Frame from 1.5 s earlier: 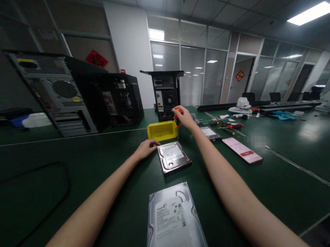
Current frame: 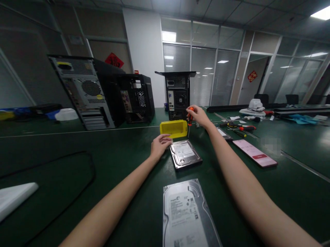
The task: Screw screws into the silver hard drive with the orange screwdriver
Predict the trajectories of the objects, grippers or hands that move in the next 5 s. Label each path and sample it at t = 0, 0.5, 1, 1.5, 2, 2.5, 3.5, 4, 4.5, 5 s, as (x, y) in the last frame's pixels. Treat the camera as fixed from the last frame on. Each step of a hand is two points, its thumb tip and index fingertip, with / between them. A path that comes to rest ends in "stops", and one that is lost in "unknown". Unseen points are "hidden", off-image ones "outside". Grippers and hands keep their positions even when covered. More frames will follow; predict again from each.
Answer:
orange and black screwdriver: (190, 121) (181, 119) (175, 121) (171, 123) (169, 124) (169, 124) (171, 124) stops
left hand: (174, 141)/(171, 136) (173, 142)/(167, 134) (173, 142)/(167, 134) (174, 144)/(168, 135) (174, 144)/(169, 137) (175, 145)/(170, 139) (175, 144)/(171, 139) (172, 145)/(170, 138) (173, 144)/(175, 143) (171, 141)/(173, 138)
right hand: (187, 110)/(187, 110) (180, 107)/(180, 107) (171, 111)/(170, 110) (165, 115)/(164, 113) (163, 115)/(162, 114) (162, 116)/(162, 116) (164, 116)/(164, 115) stops

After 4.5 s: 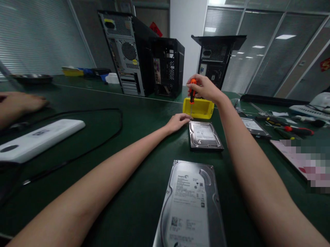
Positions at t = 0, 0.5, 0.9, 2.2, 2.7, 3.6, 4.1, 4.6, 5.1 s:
silver hard drive: (205, 135) (205, 135) (205, 135) (205, 135) (205, 135) (205, 135) (205, 135) (205, 135) (206, 128)
left hand: (190, 121)/(193, 120) (190, 117)/(192, 115) (188, 115)/(190, 114) (184, 119)/(190, 119) (181, 121)/(187, 114) (189, 122)/(191, 122) (190, 136)/(188, 112) (191, 147)/(190, 112) (199, 141)/(191, 109)
right hand: (186, 86)/(187, 85) (187, 86)/(189, 84) (191, 82)/(187, 81) (192, 80)/(191, 87) (191, 82)/(191, 89) (190, 82)/(190, 85) (192, 80)/(187, 82) (191, 85)/(188, 81) (191, 86)/(189, 81)

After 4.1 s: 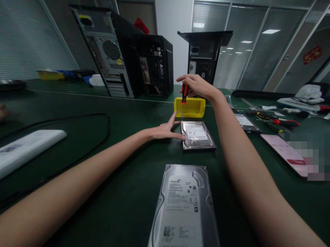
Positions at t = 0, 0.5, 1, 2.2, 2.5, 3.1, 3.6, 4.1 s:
orange and black screwdriver: (184, 99) (183, 98) (184, 97) (184, 96) (185, 96) (190, 97) (186, 93) (190, 93)
silver hard drive: (197, 135) (197, 135) (197, 129) stops
left hand: (182, 138)/(179, 114) (184, 149)/(180, 114) (191, 143)/(182, 110) (190, 145)/(179, 109) (189, 148)/(181, 110) (188, 145)/(181, 109) (190, 141)/(182, 108) (190, 140)/(182, 108)
right hand: (180, 80)/(175, 83) (179, 86)/(176, 82) (180, 86)/(177, 81) (181, 83)/(178, 81) (180, 85)/(181, 83) (188, 85)/(186, 79) (180, 79)/(181, 77) (184, 82)/(188, 79)

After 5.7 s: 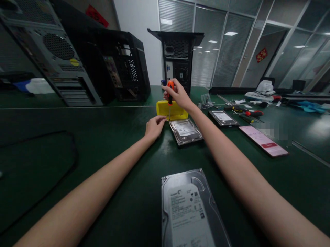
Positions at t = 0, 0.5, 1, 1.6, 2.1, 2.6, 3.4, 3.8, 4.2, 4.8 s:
orange and black screwdriver: (170, 99) (169, 99) (170, 100) (170, 101) (182, 85) (195, 101) (210, 119) (207, 119) stops
left hand: (165, 120)/(167, 117) (153, 120)/(155, 115) (159, 122)/(162, 119) (160, 123)/(164, 118) (161, 124)/(160, 117) (173, 113)/(177, 112) (180, 114)/(182, 113) (178, 114)/(179, 113) stops
right hand: (161, 86)/(162, 85) (163, 84)/(166, 86) (165, 80)/(165, 88) (163, 92)/(172, 95) (190, 65)/(190, 76) unknown

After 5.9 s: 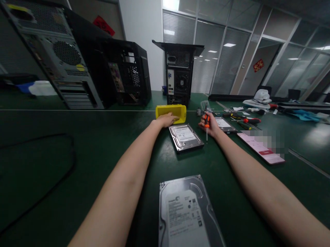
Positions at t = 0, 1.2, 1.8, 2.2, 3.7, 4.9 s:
left hand: (176, 121)/(180, 119) (176, 122)/(177, 119) (175, 122)/(178, 117) (175, 122)/(179, 116) (176, 120)/(178, 115) (170, 127)/(170, 122)
right hand: (206, 111)/(206, 118) (208, 112)/(207, 118) (208, 112)/(207, 118) (208, 112)/(207, 118) (207, 111)/(207, 118) (209, 103)/(207, 112)

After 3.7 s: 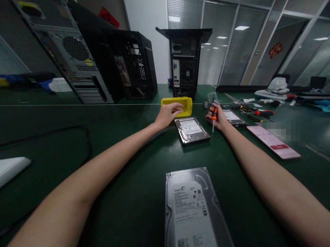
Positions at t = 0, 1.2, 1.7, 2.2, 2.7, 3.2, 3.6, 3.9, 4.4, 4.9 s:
orange and black screwdriver: (213, 117) (212, 112) (179, 96) (180, 97) (180, 99) (178, 97) (173, 98) (175, 97) stops
left hand: (180, 111)/(183, 107) (174, 118)/(175, 114) (173, 117)/(173, 112) (173, 117)/(174, 115) (174, 117)/(174, 114) (174, 118)/(175, 115) stops
right hand: (213, 102)/(213, 109) (215, 93)/(213, 102) (176, 83)/(179, 90) (176, 87)/(180, 92) (176, 87)/(179, 92) (170, 84)/(170, 84) (164, 86)/(164, 81) (166, 85)/(168, 83) (168, 83)/(167, 81) (170, 86)/(171, 80)

